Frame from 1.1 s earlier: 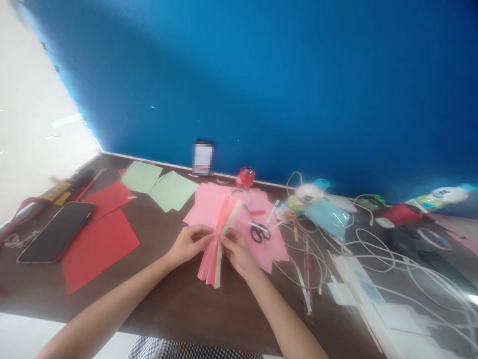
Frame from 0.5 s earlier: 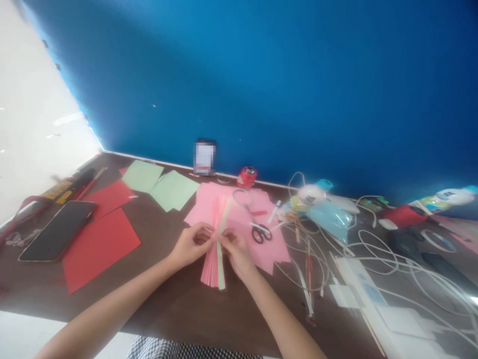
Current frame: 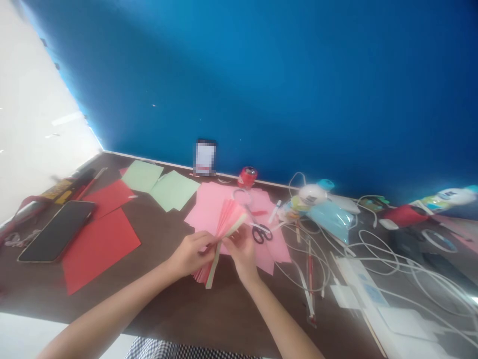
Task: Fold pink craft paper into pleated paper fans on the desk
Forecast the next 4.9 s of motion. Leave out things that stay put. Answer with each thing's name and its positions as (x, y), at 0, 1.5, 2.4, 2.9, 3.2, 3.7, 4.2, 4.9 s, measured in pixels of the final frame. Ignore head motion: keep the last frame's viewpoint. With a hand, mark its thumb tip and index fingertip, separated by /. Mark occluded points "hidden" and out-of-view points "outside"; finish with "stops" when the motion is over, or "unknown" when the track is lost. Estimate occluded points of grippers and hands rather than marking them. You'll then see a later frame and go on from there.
pleated pink paper fan: (219, 240) (209, 244) (209, 249) (210, 249) (209, 248) (206, 246) (211, 243) (214, 247)
left hand: (211, 246)/(219, 244) (204, 241)/(208, 243) (208, 247)/(212, 248) (211, 252)/(214, 248) (208, 255)/(214, 246) (203, 250)/(209, 240) (209, 247)/(217, 236) (212, 247)/(222, 245)
right hand: (224, 237)/(233, 226) (228, 249)/(217, 245) (220, 243)/(217, 245) (221, 244)/(220, 247) (225, 245)/(221, 246) (239, 238)/(228, 234) (234, 231)/(245, 218) (235, 232)/(238, 227)

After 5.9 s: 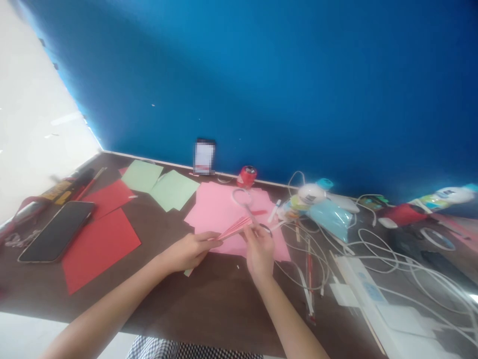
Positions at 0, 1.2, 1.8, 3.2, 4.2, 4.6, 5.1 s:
pleated pink paper fan: (220, 238) (214, 252) (220, 245) (209, 220) (211, 221) (213, 214) (199, 222)
left hand: (206, 247)/(223, 244) (212, 257)/(226, 248) (209, 259)/(216, 237) (195, 215)/(191, 204) (186, 204)/(192, 207) (201, 217)/(205, 214) (204, 219)/(206, 218)
right hand: (247, 225)/(246, 226) (239, 229)/(244, 222) (251, 221)/(254, 221) (235, 230)/(243, 234) (232, 234)/(232, 236) (234, 235)/(227, 231) (213, 249)/(206, 243)

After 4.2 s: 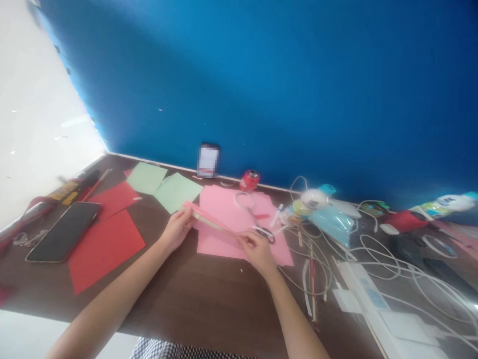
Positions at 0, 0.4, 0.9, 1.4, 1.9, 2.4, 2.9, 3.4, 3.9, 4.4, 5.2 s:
pleated pink paper fan: (215, 224) (217, 218) (203, 225) (205, 226) (213, 224) (213, 236) (208, 231) (209, 234) (218, 250) (223, 259) (216, 236)
left hand: (191, 207)/(196, 210) (205, 220)/(209, 217) (208, 222)/(210, 221) (205, 226)/(208, 217) (202, 232)/(215, 214) (200, 235)/(212, 231) (194, 224)/(207, 225) (202, 230)/(208, 234) (209, 244)/(215, 250) (217, 256)/(217, 263) (205, 233)/(214, 233)
right hand: (236, 237)/(235, 240) (238, 239)/(231, 235) (217, 252)/(210, 246) (212, 256)/(209, 248) (235, 238)/(253, 224) (239, 242)/(231, 231) (238, 241)/(233, 231) (238, 233)/(238, 231) (242, 231)/(243, 227) (242, 231)/(242, 227) (229, 242)/(221, 232)

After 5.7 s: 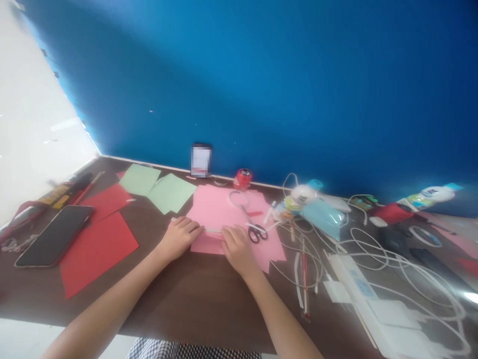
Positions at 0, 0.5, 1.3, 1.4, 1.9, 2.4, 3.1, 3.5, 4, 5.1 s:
pleated pink paper fan: (211, 233) (210, 231) (209, 223) (209, 223) (201, 211) (178, 200) (143, 184) stops
black-handled scissors: (253, 228) (253, 228) (253, 228) (253, 228) (253, 228) (253, 228) (255, 228) (250, 218) (260, 224) (255, 228)
pink paper sheet: (224, 216) (224, 216) (224, 216) (224, 216) (224, 216) (224, 216) (224, 216) (224, 216) (222, 221) (163, 190)
left hand: (196, 229)/(202, 229) (194, 227)/(200, 225) (185, 214)/(185, 214) (185, 213)/(185, 213) (171, 206)/(168, 208) unknown
right hand: (226, 238)/(219, 231) (229, 235)/(222, 234) (235, 229)/(231, 226) (236, 228)/(233, 225) (240, 227)/(236, 223) (234, 228)/(232, 226) (260, 224)/(261, 216) (248, 226)/(242, 219) (253, 225)/(251, 218) (257, 217)/(252, 210)

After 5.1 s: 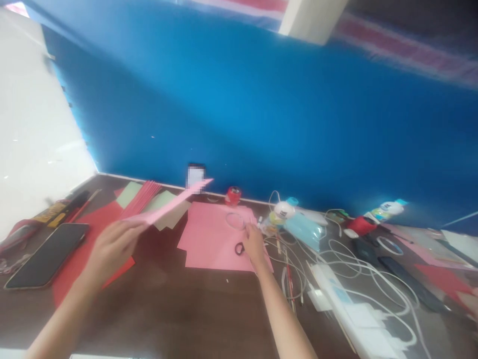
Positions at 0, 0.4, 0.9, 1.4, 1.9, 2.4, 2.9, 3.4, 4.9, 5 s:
pink paper sheet: (164, 207) (178, 257) (185, 280) (201, 273) (204, 269) stops
long red paper strip: hidden hidden hidden hidden (215, 220) (205, 226) (210, 220) (211, 220) stops
left hand: (135, 235)/(148, 229) (204, 292)/(216, 280) (204, 267)/(211, 244) (221, 270)/(228, 247) (220, 260)/(227, 249) (199, 218)/(201, 219) (205, 223)/(203, 222) (205, 222)/(205, 221) (119, 214)/(109, 204) (143, 212)/(138, 202)
right hand: (246, 231)/(242, 224) (248, 234)/(244, 229) (253, 236)/(249, 234) (255, 229)/(254, 232) (221, 223)/(220, 227) (216, 231)/(214, 232) (220, 228)/(218, 228) stops

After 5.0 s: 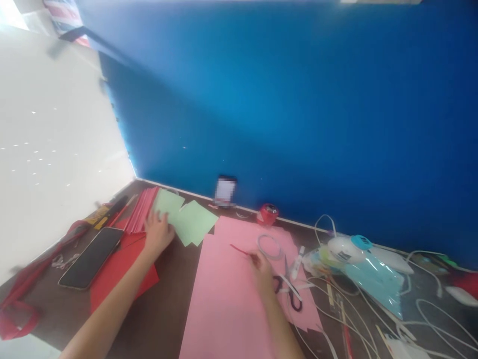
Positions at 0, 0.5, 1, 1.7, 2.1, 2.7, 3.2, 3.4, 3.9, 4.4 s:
pink paper sheet: (227, 301) (227, 301) (227, 301) (227, 301) (227, 301) (227, 301) (227, 301) (227, 301) (227, 301) (230, 270)
short red paper strip: (213, 206) (213, 206) (214, 210) (229, 249) (231, 248) (231, 252) (231, 251) (229, 249) (229, 252) (227, 257)
left hand: (169, 224)/(166, 213) (212, 210)/(211, 203) (208, 208)/(210, 208) (221, 253)/(231, 250) (222, 250)/(230, 247) (225, 250)/(231, 252) (227, 249)/(230, 250) (228, 249)/(229, 250) (223, 253)/(224, 256) (219, 280)/(225, 262)

